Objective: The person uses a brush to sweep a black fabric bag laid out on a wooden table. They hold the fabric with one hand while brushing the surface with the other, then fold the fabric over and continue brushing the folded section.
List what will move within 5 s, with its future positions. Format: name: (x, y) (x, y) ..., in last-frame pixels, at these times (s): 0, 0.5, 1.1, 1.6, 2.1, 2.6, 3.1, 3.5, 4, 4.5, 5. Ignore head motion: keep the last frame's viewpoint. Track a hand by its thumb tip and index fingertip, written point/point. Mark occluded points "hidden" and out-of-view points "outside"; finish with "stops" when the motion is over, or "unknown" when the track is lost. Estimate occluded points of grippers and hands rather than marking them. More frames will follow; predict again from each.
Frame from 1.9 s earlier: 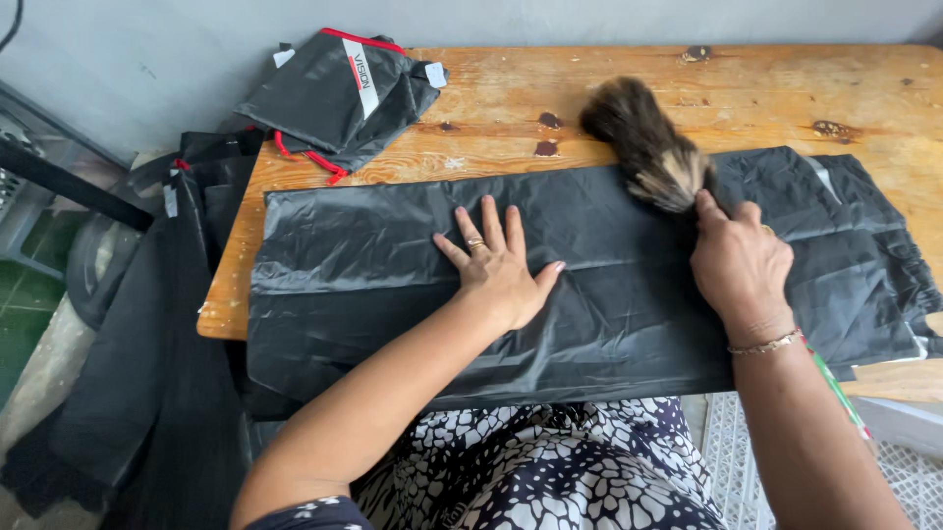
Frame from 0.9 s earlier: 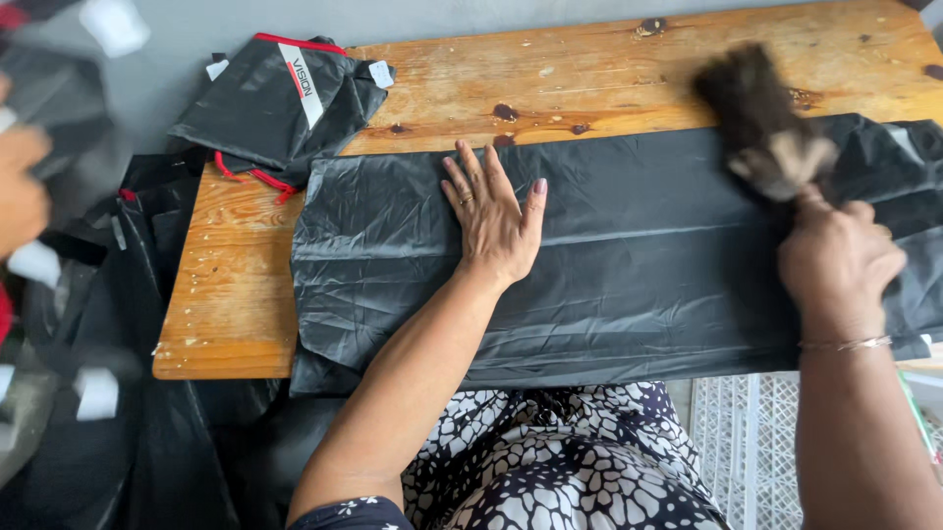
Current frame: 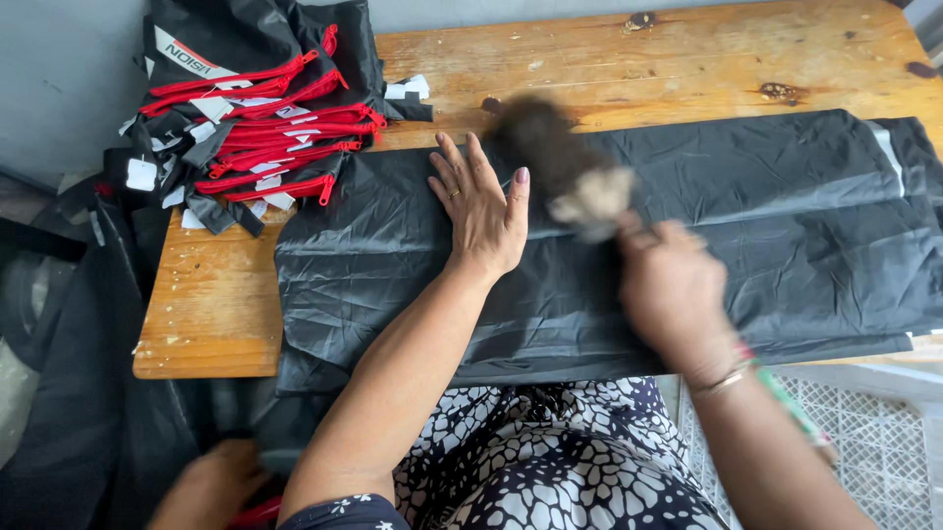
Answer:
feather duster with green floral handle: (597, 200) (639, 178) (644, 176) (794, 155) (604, 166) (668, 127) (716, 112) (565, 172) (538, 208) (540, 221) (559, 177)
left hand: (522, 171)/(469, 137) (492, 166)/(449, 129) (508, 174)/(468, 125) (533, 181)/(492, 156) (535, 216)/(501, 172) (541, 248)/(506, 194) (555, 281)/(521, 222) (581, 280)/(564, 231) (554, 285)/(522, 250) (555, 283)/(527, 246) (554, 286)/(527, 236)
right hand: (636, 251)/(623, 232) (660, 225)/(652, 210) (665, 232)/(660, 212) (792, 187)/(795, 195) (648, 212)/(634, 191) (701, 187)/(692, 169) (735, 171)/(728, 151) (636, 216)/(604, 182) (608, 240)/(581, 205) (608, 239)/(581, 213) (626, 216)/(600, 199)

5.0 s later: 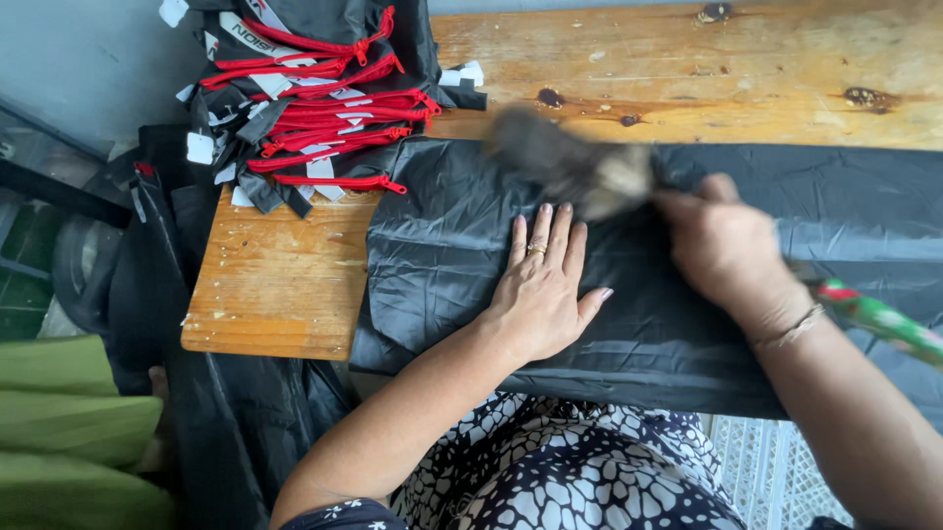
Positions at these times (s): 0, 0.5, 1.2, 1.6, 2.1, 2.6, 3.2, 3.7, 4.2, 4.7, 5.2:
feather duster with green floral handle: (619, 181) (711, 183) (735, 207) (695, 235) (603, 272) (597, 269) (588, 254) (702, 196) (712, 187) (602, 190) (542, 255)
long black fabric bag: (670, 283) (678, 283) (693, 289) (687, 298) (708, 279) (711, 279) (710, 277) (698, 283) (695, 292) (685, 314) (668, 346)
left hand: (607, 295)/(580, 240) (605, 292)/(580, 227) (567, 255)/(507, 196) (571, 279)/(507, 199) (576, 285)/(513, 203) (588, 290)/(525, 206) (594, 292)/(539, 208) (599, 295)/(555, 226) (611, 315)/(556, 241) (607, 327)/(572, 262) (605, 327)/(574, 279)
right hand: (689, 227)/(661, 207) (751, 246)/(741, 228) (769, 281)/(750, 258) (739, 303)/(722, 269) (673, 329)/(647, 291) (661, 324)/(639, 290) (650, 303)/(625, 267) (751, 264)/(734, 234) (756, 247)/(738, 227) (659, 233)/(636, 207) (601, 253)/(586, 242)

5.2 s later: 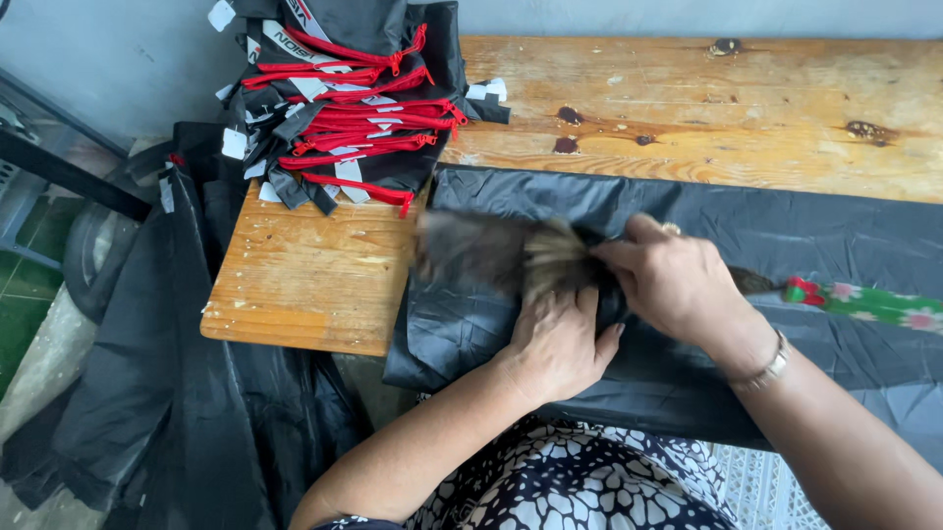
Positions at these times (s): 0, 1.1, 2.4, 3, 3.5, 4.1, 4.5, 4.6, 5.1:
feather duster with green floral handle: (560, 259) (643, 253) (675, 284) (680, 274) (705, 261) (940, 242) (730, 245) (825, 230) (698, 252)
long black fabric bag: (681, 350) (687, 320) (708, 332) (707, 323) (709, 323) (720, 310) (709, 309) stops
left hand: (620, 329)/(590, 283) (617, 329)/(589, 265) (585, 328)/(557, 263) (622, 330)/(594, 265) (647, 267)/(604, 237) (646, 244)/(628, 189) (640, 247)/(619, 201) (643, 243)/(624, 188) (608, 219)/(583, 175)
right hand: (618, 259)/(603, 248) (695, 305)/(680, 278) (730, 336)/(712, 310) (734, 328)/(714, 299) (757, 329)/(740, 280) outside/(933, 274) (778, 294)/(761, 272) (860, 298)/(841, 274) (765, 297)/(750, 259)

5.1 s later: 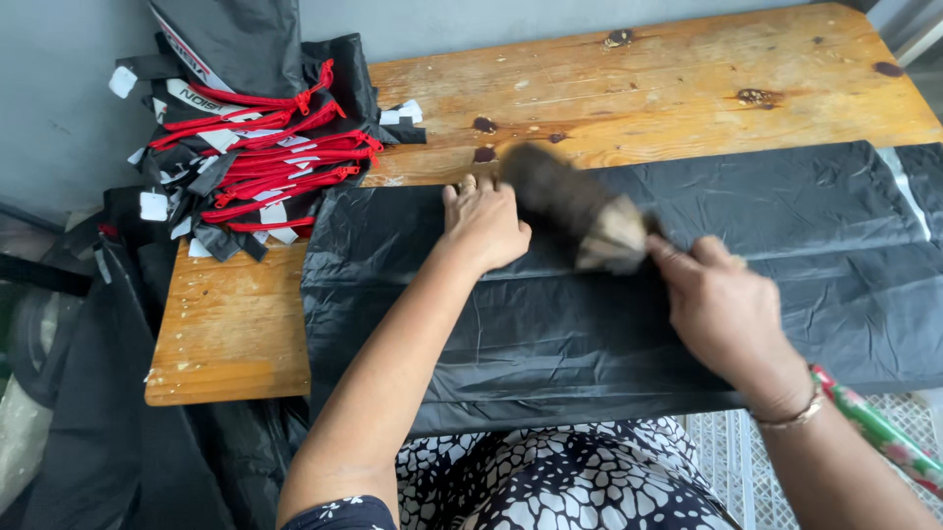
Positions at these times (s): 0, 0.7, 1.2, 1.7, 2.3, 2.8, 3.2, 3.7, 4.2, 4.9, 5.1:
feather duster with green floral handle: (616, 238) (685, 208) (597, 211) (542, 272) (562, 229) (553, 270) (564, 262) (528, 288) (524, 246) (575, 118) (573, 111)
long black fabric bag: (634, 291) (636, 259) (624, 260) (605, 234) (606, 265) (610, 236) (603, 235) (598, 247) (605, 234) (613, 255) (612, 254)
left hand: (530, 221)/(502, 182) (530, 144)/(515, 142) (446, 152)/(450, 151) (437, 225)/(400, 173) (463, 227)/(434, 176) (492, 240)/(477, 216) (475, 222)/(460, 239) (450, 221)/(428, 182) (467, 223)/(430, 186) (539, 295)/(510, 245) (539, 298)/(509, 247)
right hand: (680, 271)/(662, 237) (722, 253)/(715, 215) (650, 235)/(632, 210) (609, 282)/(576, 269) (614, 256)/(591, 237) (622, 279)/(590, 256) (621, 280)/(605, 252) (603, 299)/(577, 289) (596, 276)/(570, 250) (597, 161)/(604, 147) (597, 152)/(600, 139)

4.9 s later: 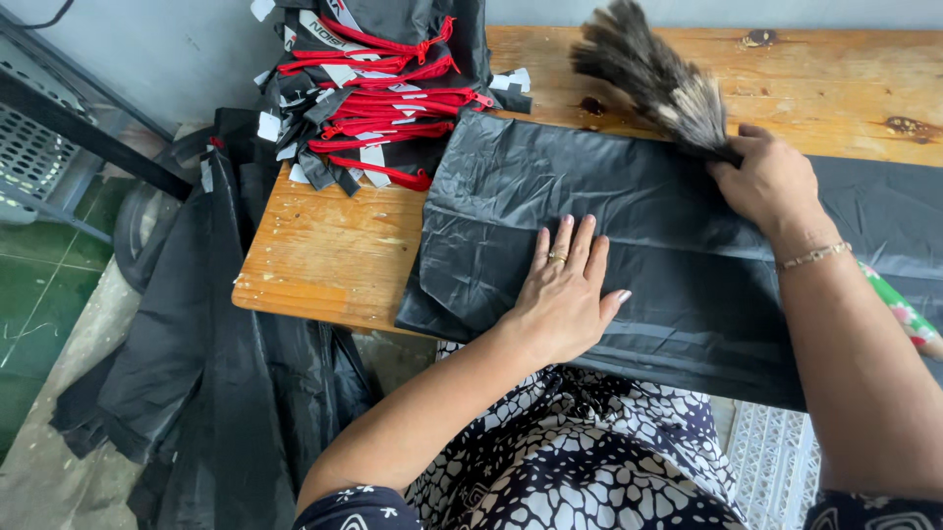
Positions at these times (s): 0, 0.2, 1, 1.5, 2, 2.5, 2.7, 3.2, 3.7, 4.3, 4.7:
feather duster with green floral handle: (697, 118) (696, 111) (776, 251) (803, 271) (770, 233) (639, 251) (835, 231) (605, 239) (683, 212) (787, 203) (618, 218)
long black fabric bag: (707, 268) (707, 266) (699, 296) (701, 279) (737, 300) (765, 280) (738, 279) (745, 271) (688, 283) (728, 281) (766, 273)
left hand: (624, 291)/(602, 234) (623, 293)/(601, 237) (616, 286)/(589, 253) (591, 280)/(587, 271) (645, 254)/(617, 238) (599, 269)/(583, 223) (605, 267)/(587, 210) (599, 272)/(584, 221) (601, 272)/(581, 212) (601, 272)/(572, 204) (613, 270)/(554, 192)
right hand: (711, 167)/(720, 155) (712, 158)/(716, 146) (759, 309)/(777, 326) (777, 326)/(805, 340) (773, 304)/(814, 235) (695, 331)/(666, 278) (863, 304)/(843, 268) (665, 303)/(644, 253) (722, 270)/(706, 246) (806, 259)/(789, 232) (661, 261)/(653, 244)

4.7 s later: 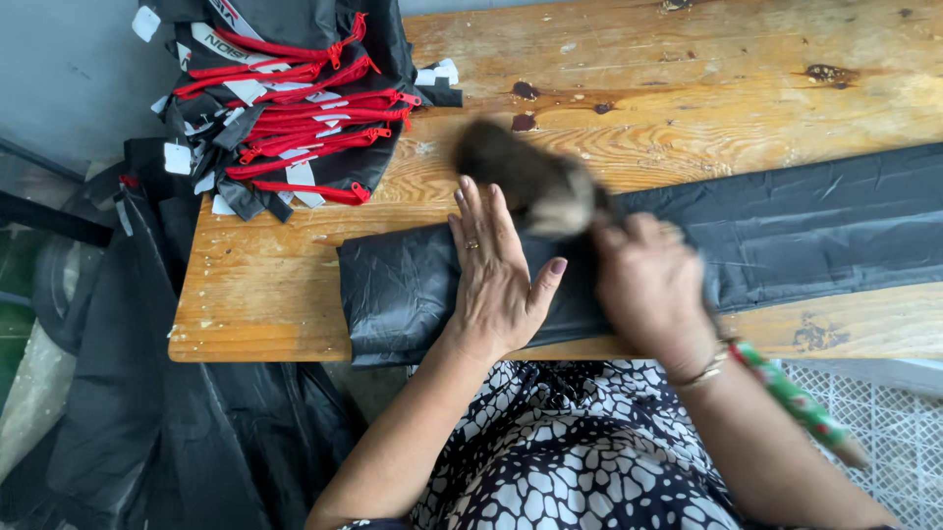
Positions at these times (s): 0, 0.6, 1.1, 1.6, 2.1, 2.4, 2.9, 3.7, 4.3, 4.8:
feather duster with green floral handle: (564, 203) (525, 221) (676, 176) (768, 168) (638, 194) (822, 163) (699, 176) (636, 199) (532, 206) (586, 199)
long black fabric bag: (715, 244) (686, 251) (672, 260) (675, 257) (647, 266) (663, 262) (656, 263) (779, 248) (732, 254) (751, 254)
left hand: (565, 261)/(493, 188) (567, 264)/(499, 188) (573, 273)/(539, 212) (555, 270)/(524, 204) (595, 258)/(568, 194) (595, 260)/(581, 197) (592, 265)/(565, 205) (588, 235)/(567, 181) (548, 236)/(502, 175) (554, 232)/(502, 185)
right hand: (613, 242)/(604, 225) (564, 271)/(548, 242) (718, 236)/(701, 207) (794, 227)/(778, 199) (694, 249)/(672, 219) (839, 223)/(823, 201) (745, 230)/(729, 214) (687, 246)/(670, 208) (590, 257)/(569, 232) (634, 256)/(621, 217)

